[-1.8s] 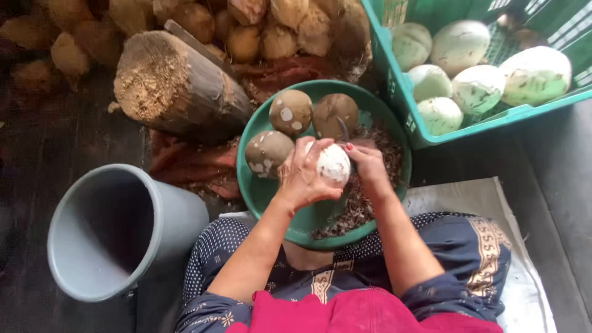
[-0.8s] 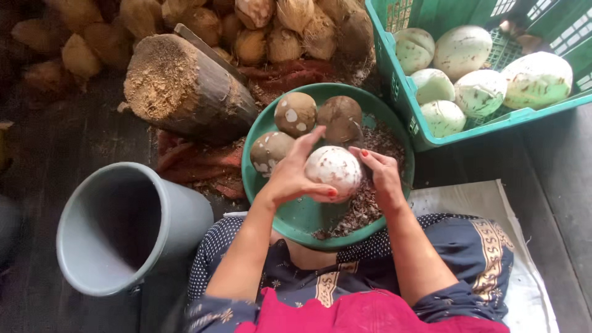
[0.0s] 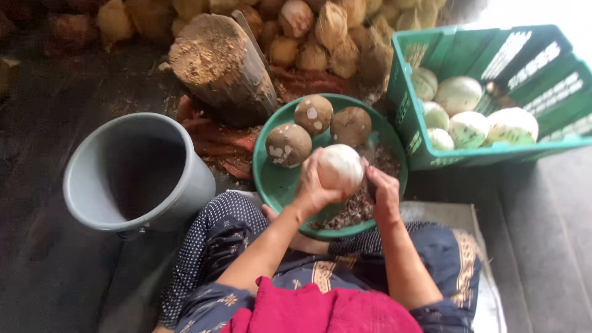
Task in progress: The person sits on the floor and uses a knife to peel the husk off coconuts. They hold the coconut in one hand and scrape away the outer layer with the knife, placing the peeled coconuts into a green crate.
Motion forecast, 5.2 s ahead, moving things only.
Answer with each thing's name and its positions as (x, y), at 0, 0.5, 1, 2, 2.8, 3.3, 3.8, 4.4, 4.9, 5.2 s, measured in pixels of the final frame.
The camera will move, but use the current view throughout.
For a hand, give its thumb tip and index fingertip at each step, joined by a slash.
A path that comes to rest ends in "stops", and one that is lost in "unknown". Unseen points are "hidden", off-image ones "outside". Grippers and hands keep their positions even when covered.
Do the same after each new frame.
curved peeling knife: hidden (369, 184) (366, 182) (361, 176) (362, 165) (356, 154) (322, 161) (355, 153) (357, 151) (355, 142)
left hand: (347, 196)/(321, 149) (347, 199)/(326, 148) (338, 197)/(325, 146) (345, 193)/(331, 139) (347, 203)/(333, 160) (352, 198)/(337, 143) (342, 187)/(338, 148) (348, 194)/(341, 146) (347, 193)/(335, 136) (344, 191)/(338, 141)
right hand: (368, 165)/(364, 160) (365, 171)/(364, 170) (366, 175)/(364, 172) (361, 166)/(354, 163) (361, 163)/(355, 157) (355, 164)/(354, 161) (328, 170)/(328, 159) (357, 158)/(362, 151) (355, 159)/(354, 156) (354, 146)/(358, 144)

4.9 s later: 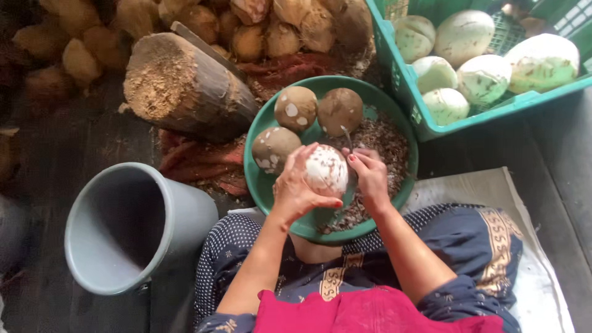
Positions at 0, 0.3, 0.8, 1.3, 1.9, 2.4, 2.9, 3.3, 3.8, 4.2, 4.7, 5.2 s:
partly peeled white coconut: (326, 172) (325, 175) (325, 172) (325, 172) (327, 174) (333, 175) (333, 171) (336, 178) (333, 175) (330, 176) (333, 179) (327, 175)
curved peeling knife: (350, 145) (343, 140) (341, 141) (338, 143) (336, 137) (342, 146) (336, 135) (338, 136) (341, 137) (338, 138) (346, 148) (351, 151)
left hand: (341, 208)/(314, 145) (338, 204)/(319, 149) (336, 208)/(331, 152) (342, 202)/(326, 149) (340, 203)/(326, 149) (338, 207)/(341, 162) (338, 200)/(333, 147) (338, 206)/(337, 158) (341, 203)/(327, 151) (342, 204)/(328, 150) (338, 209)/(333, 154) (345, 209)/(312, 150)
right hand: (349, 156)/(348, 151) (341, 146)/(347, 140) (343, 144)/(336, 141) (342, 147)/(347, 141) (339, 144)/(339, 144) (341, 160)/(338, 156) (335, 148)/(346, 136) (338, 159)/(333, 158) (344, 150)/(339, 149) (337, 151)/(337, 147) (346, 159)/(343, 161) (350, 157)/(344, 154)

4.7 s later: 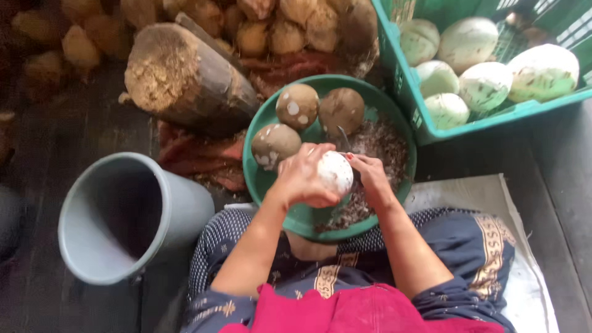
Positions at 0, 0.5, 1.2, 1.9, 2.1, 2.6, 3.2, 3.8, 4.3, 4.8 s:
partly peeled white coconut: (332, 174) (326, 169) (325, 163) (326, 166) (327, 168) (330, 168) (331, 170) (330, 166) (330, 173) (331, 172)
curved peeling knife: (346, 143) (352, 146) (327, 133) (301, 171) (330, 132) (352, 146) (352, 131) (343, 135) (355, 139) (367, 143)
left hand: (336, 204)/(334, 148) (343, 204)/(312, 143) (339, 191)/(324, 139) (330, 186)/(321, 145) (339, 201)/(328, 146) (340, 197)/(325, 144) (332, 207)/(330, 145) (342, 200)/(328, 141) (321, 201)/(323, 142) (332, 201)/(320, 142)
right hand: (346, 154)/(343, 157) (350, 152)/(344, 149) (333, 149)/(335, 142) (313, 178)/(314, 172) (340, 145)/(340, 142) (346, 156)/(342, 152) (347, 146)/(343, 143) (346, 145)/(355, 136) (358, 146)/(352, 145) (364, 155)/(362, 149)

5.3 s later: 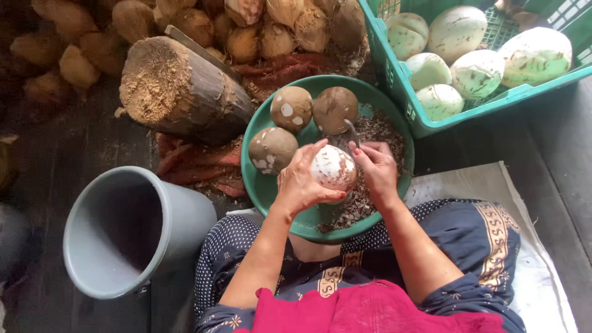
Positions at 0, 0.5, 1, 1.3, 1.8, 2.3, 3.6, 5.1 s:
curved peeling knife: (355, 138) (326, 132) (306, 168) (321, 149) (369, 150) (330, 131) (345, 126) (350, 129)
left hand: (345, 198)/(327, 140) (341, 199)/(326, 142) (340, 184)/(331, 143) (341, 192)/(326, 145) (345, 184)/(312, 144) (350, 180)/(338, 142) (349, 190)/(332, 143) (343, 188)/(334, 139)
right hand: (353, 153)/(352, 142) (338, 144)/(333, 136) (322, 173)/(319, 163) (331, 160)/(329, 152) (364, 132)/(359, 131) (340, 144)/(359, 133) (346, 139)/(345, 137) (342, 141)/(340, 138)

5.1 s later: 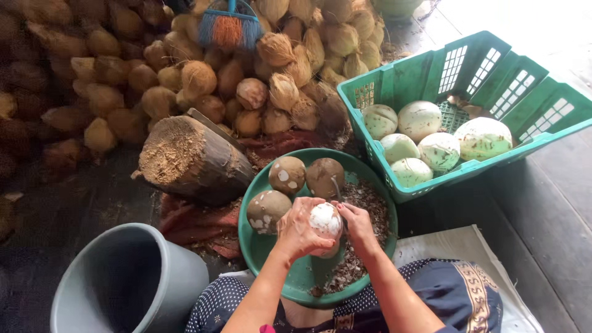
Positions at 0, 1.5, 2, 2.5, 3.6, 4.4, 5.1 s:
right hand: (332, 205)/(329, 202) (338, 206)/(332, 204) stops

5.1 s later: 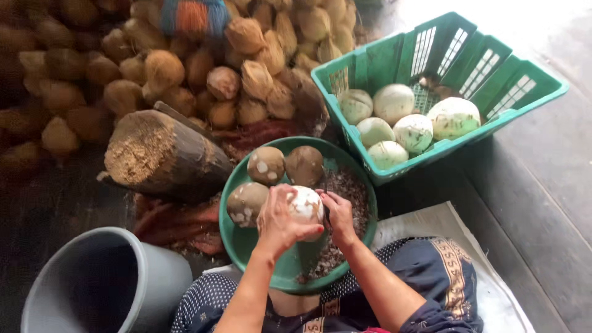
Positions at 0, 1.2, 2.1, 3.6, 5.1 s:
right hand: (321, 197)/(314, 192) (320, 196)/(315, 194) (322, 196)/(315, 197) (319, 197)/(314, 194) (329, 199)/(325, 199)

